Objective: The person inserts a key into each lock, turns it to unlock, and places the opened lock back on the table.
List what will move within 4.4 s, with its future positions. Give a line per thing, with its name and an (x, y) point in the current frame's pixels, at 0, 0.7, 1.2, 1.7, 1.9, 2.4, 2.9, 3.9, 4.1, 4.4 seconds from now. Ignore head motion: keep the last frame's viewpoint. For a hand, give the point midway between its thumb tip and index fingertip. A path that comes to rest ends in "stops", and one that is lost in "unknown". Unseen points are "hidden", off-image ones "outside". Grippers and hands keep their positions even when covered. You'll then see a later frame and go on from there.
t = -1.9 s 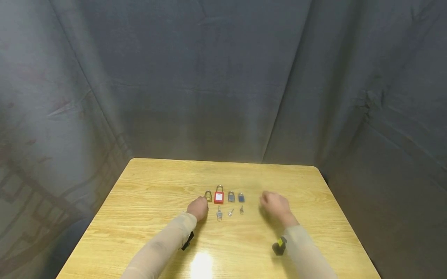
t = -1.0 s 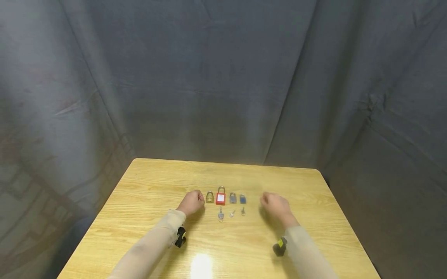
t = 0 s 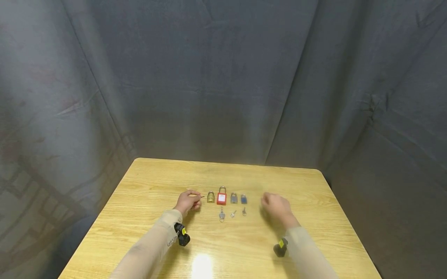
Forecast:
right hand: (266, 204) (267, 204) (267, 203) (266, 204) (266, 204) (266, 204) (267, 204) (249, 199) (231, 198) (215, 199)

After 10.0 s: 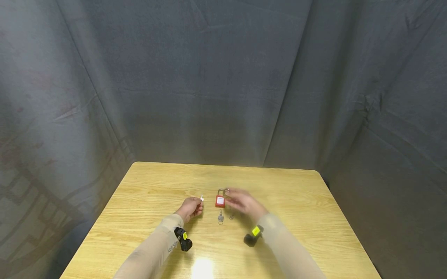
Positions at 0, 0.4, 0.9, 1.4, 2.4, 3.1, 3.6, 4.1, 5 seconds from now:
small silver key: (202, 198) (202, 199) (203, 198) (203, 198) (224, 205) (223, 201) (223, 199) hidden hidden
left hand: (203, 203) (204, 203) (204, 203) (204, 204) (226, 209) (225, 207) (226, 203) stops

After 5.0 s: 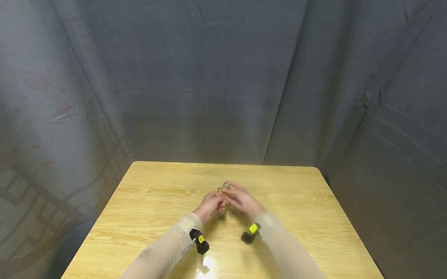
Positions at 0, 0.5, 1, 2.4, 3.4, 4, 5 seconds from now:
left hand: (227, 199) (228, 199) (226, 197) (216, 198) (218, 199) (225, 203) (229, 199)

